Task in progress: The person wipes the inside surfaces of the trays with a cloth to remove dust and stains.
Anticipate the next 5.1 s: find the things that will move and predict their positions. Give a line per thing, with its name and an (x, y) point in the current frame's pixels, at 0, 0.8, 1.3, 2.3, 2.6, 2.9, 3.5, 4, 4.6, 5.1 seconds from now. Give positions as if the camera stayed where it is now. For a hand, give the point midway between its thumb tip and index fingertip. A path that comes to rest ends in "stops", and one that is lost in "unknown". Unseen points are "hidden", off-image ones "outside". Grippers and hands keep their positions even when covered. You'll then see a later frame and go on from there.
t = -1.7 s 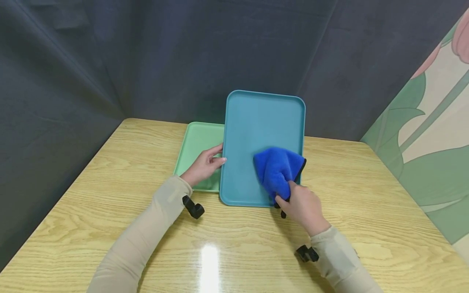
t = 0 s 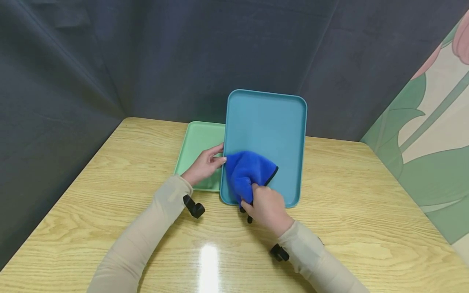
blue cloth with black trim: (249, 173) (279, 171) (278, 172) (245, 176) (245, 176) (249, 173) (277, 172) (281, 173) (261, 171) (250, 173)
right hand: (252, 197) (288, 197) (284, 197) (243, 200) (242, 199) (254, 198) (286, 197) (289, 197) (268, 194) (250, 196)

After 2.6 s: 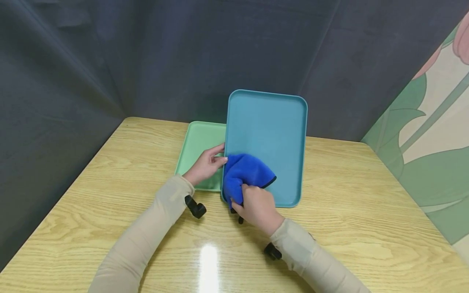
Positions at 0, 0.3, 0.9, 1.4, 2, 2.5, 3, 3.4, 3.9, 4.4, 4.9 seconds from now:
blue cloth with black trim: (245, 176) (250, 173) (278, 172) (281, 173) (262, 171) (251, 173) (252, 172) (265, 171) (282, 171) (261, 167) (253, 166)
right hand: (243, 199) (255, 198) (287, 197) (290, 197) (269, 194) (251, 196) (254, 197) (275, 197) (291, 197) (266, 191) (259, 188)

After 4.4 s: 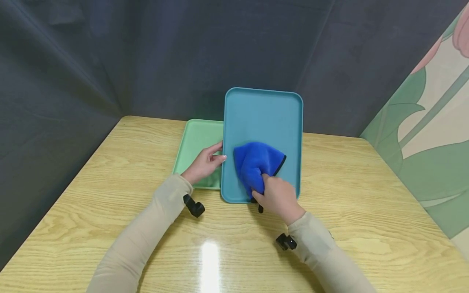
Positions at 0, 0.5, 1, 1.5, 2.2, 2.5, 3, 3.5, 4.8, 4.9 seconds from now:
blue cloth with black trim: (258, 164) (250, 164) (274, 165) (279, 165) (254, 170) (249, 170) (252, 170) (260, 170) (280, 170) (280, 168)
right hand: (263, 188) (256, 186) (283, 189) (287, 190) (258, 193) (251, 194) (259, 196) (268, 196) (291, 193) (292, 192)

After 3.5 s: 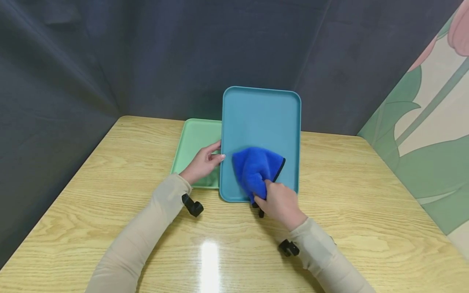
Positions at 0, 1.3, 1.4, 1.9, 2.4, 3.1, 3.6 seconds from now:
teal blue tray: (261, 144) (260, 145) (260, 145) (267, 146) (277, 156) (284, 159) (283, 159)
blue cloth with black trim: (257, 169) (278, 169) (277, 167) (296, 148) (301, 148) stops
left hand: (231, 147) (231, 147) (232, 146) (244, 142) (259, 149) (264, 152) (260, 151)
right hand: (265, 195) (289, 192) (290, 191) (309, 175) (314, 175) stops

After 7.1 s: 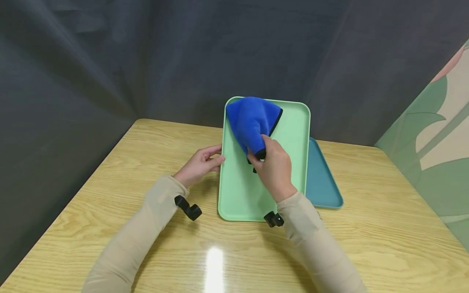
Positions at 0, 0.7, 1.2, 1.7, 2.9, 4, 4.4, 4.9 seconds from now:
blue cloth with black trim: (252, 123) (259, 123) (279, 123) (287, 124) (260, 122) (253, 127) (263, 129) (282, 132)
right hand: (260, 145) (271, 145) (290, 145) (299, 145) (264, 145) (264, 149) (275, 150) (294, 154)

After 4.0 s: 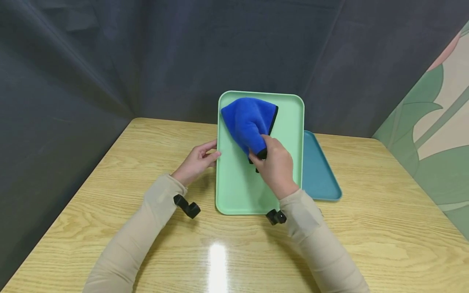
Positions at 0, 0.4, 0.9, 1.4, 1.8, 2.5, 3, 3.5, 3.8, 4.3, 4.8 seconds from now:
blue cloth with black trim: (249, 123) (259, 124) (278, 127) (280, 128) (267, 129) (246, 132) (264, 132) (281, 134) (279, 136) (264, 136) (245, 138)
right hand: (260, 145) (271, 145) (290, 148) (287, 150) (270, 151) (253, 155) (276, 154) (293, 156) (286, 158) (266, 160) (249, 162)

